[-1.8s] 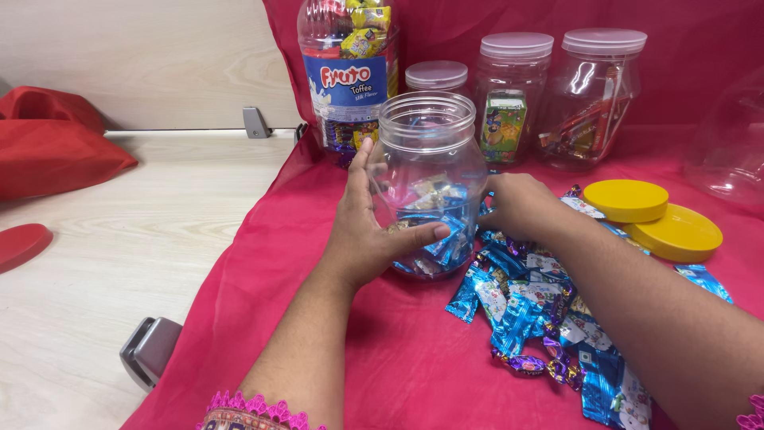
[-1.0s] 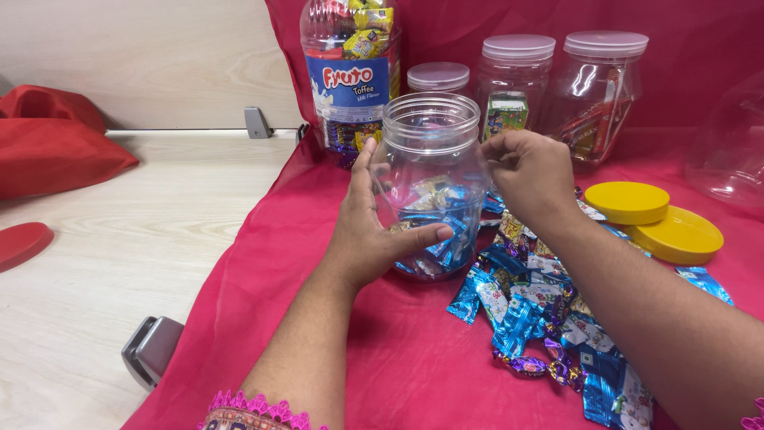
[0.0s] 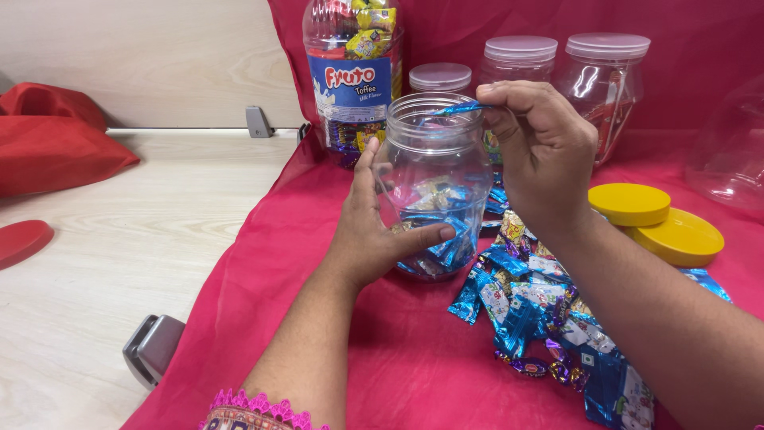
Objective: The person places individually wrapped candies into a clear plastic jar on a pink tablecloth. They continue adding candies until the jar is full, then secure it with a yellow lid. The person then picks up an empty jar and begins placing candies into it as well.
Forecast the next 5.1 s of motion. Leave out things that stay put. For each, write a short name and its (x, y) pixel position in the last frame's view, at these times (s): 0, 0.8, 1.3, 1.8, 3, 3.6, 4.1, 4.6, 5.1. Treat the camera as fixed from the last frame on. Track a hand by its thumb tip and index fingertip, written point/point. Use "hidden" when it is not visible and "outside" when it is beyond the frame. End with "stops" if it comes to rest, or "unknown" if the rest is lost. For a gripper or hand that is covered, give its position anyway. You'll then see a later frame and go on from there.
blue wrapped candy: hidden hidden hidden hidden hidden (489, 156) (495, 101) (444, 162) hidden
right hand: (488, 107)/(488, 96) (486, 117)/(482, 100) (477, 175)/(474, 161) (481, 224)/(471, 208) (495, 192)/(492, 192) (478, 160)/(486, 157) (509, 103)/(512, 95) (485, 120)/(478, 103) (485, 126)/(480, 115)

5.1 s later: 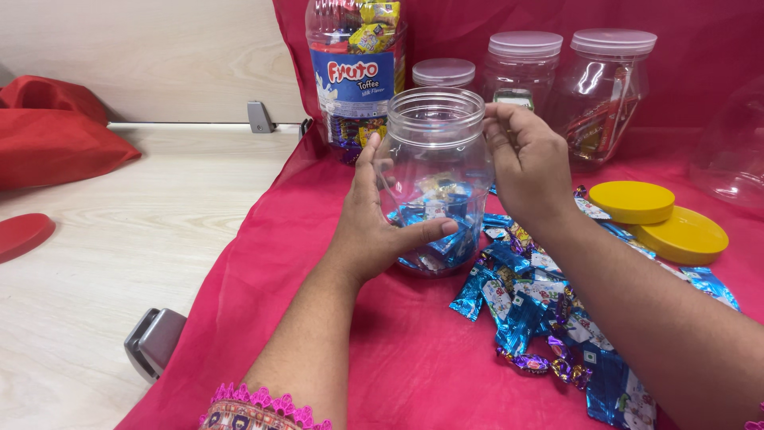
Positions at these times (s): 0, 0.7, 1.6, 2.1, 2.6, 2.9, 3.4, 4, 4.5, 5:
blue wrapped candy: hidden hidden (491, 162) (477, 62) hidden hidden hidden hidden hidden hidden
right hand: (490, 122)/(485, 111) (479, 221)/(471, 209) (476, 156)/(482, 150) (503, 99)/(494, 87) (491, 110)/(482, 96) (495, 122)/(485, 107) (476, 218)/(470, 206) (471, 215)/(464, 195) (476, 215)/(466, 197) (481, 209)/(466, 193)

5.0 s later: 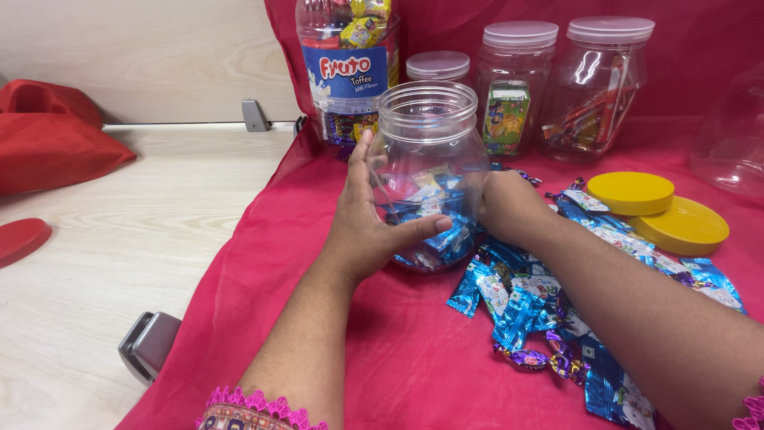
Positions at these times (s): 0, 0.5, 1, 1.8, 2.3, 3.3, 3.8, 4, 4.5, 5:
gold wrapped candy: hidden hidden hidden (474, 61) (439, 107) (426, 249) stops
right hand: (475, 202)/(461, 187) (475, 196)/(461, 184) (469, 185)/(465, 179) (489, 103)/(498, 59) (444, 130)/(439, 93) (471, 207)/(465, 197) (475, 215)/(469, 204) (478, 219)/(474, 209) (464, 206)/(465, 180) (476, 136)/(473, 124)

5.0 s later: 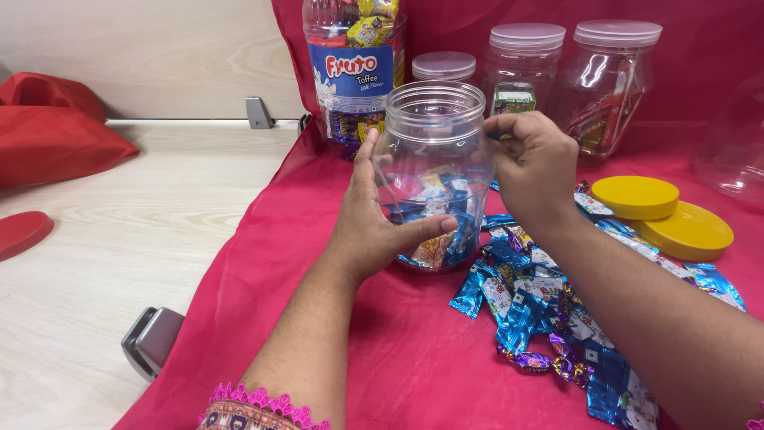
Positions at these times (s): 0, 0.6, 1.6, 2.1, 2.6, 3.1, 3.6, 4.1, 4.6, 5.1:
open clear plastic jar: (434, 180) (436, 179) (433, 179) (424, 176) (402, 174) (417, 178) (430, 182) (433, 182) stops
gold wrapped candy: (432, 250) (432, 250) (432, 250) (423, 247) (405, 243) (416, 247) (423, 253) (427, 254) hidden hidden
blue wrapped candy: (486, 140) (497, 110) hidden hidden hidden hidden hidden hidden hidden hidden
blue wrapped candy: hidden hidden hidden hidden (473, 210) (486, 157) (476, 77) hidden hidden hidden
left hand: (452, 226)/(367, 130) (453, 225)/(369, 131) (448, 226)/(368, 131) (443, 218)/(360, 128) (425, 211)/(341, 129) (436, 219)/(355, 131) (445, 225)/(367, 132) stops
right hand: (485, 137)/(482, 126) (516, 115)/(514, 109) (490, 119)/(481, 98) (465, 209)/(462, 179) (472, 224)/(461, 214) (482, 163)/(484, 145) (510, 99)/(502, 82) (481, 109)/(468, 96) (488, 159)/(481, 149) (478, 220)/(478, 204)

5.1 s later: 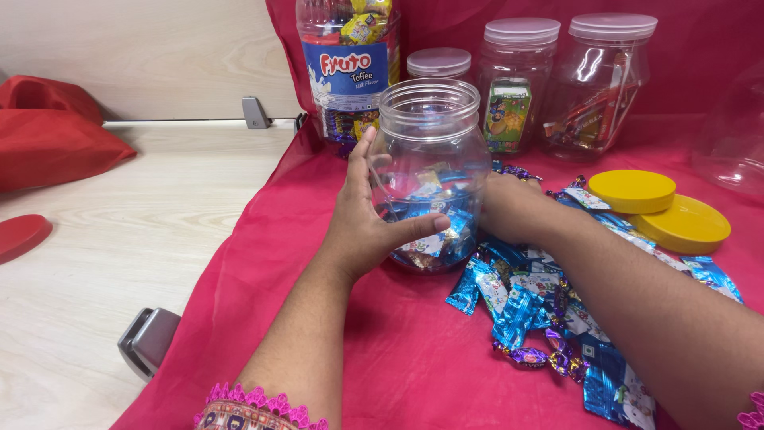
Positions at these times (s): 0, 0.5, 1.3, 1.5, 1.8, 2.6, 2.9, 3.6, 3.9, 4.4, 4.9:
blue wrapped candy: hidden hidden (481, 164) (493, 131) (477, 76) hidden hidden hidden hidden hidden hidden
purple wrapped toffee: hidden hidden hidden hidden hidden hidden hidden hidden (477, 178) (482, 118) (487, 83)
right hand: (473, 216)/(473, 199) (483, 211)/(480, 203) (475, 178)/(475, 164) (485, 143)/(483, 123) (489, 91)/(491, 70) (493, 106)/(482, 83) (480, 221)/(490, 175) (479, 216)/(477, 200) (479, 185)/(483, 178) (489, 119)/(487, 116) (494, 89)/(486, 71)

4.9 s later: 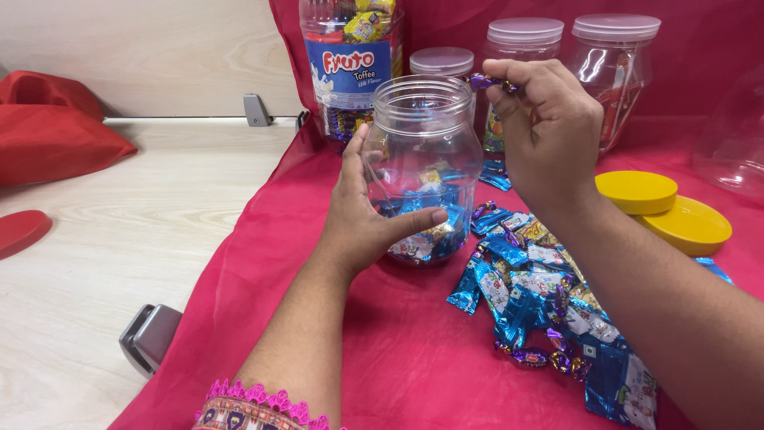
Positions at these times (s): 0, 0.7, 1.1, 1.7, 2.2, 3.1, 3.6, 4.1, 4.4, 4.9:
purple wrapped toffee: (483, 210) (483, 210) (484, 205) (485, 199) (486, 194) (507, 80) (466, 95) hidden hidden hidden
left hand: (442, 219)/(357, 124) (441, 218)/(358, 124) (441, 220)/(358, 125) (441, 221)/(357, 125) (442, 221)/(359, 126) (445, 222)/(362, 123) (453, 231)/(374, 122) (445, 220)/(362, 127) stops
right hand: (497, 89)/(490, 71) (469, 103)/(473, 57) (479, 209)/(472, 193) (478, 227)/(474, 211) (476, 187)/(479, 178) (499, 77)/(501, 60) (481, 74)/(469, 59) (492, 144)/(476, 134) (482, 251)/(470, 212) (472, 243)/(465, 220)

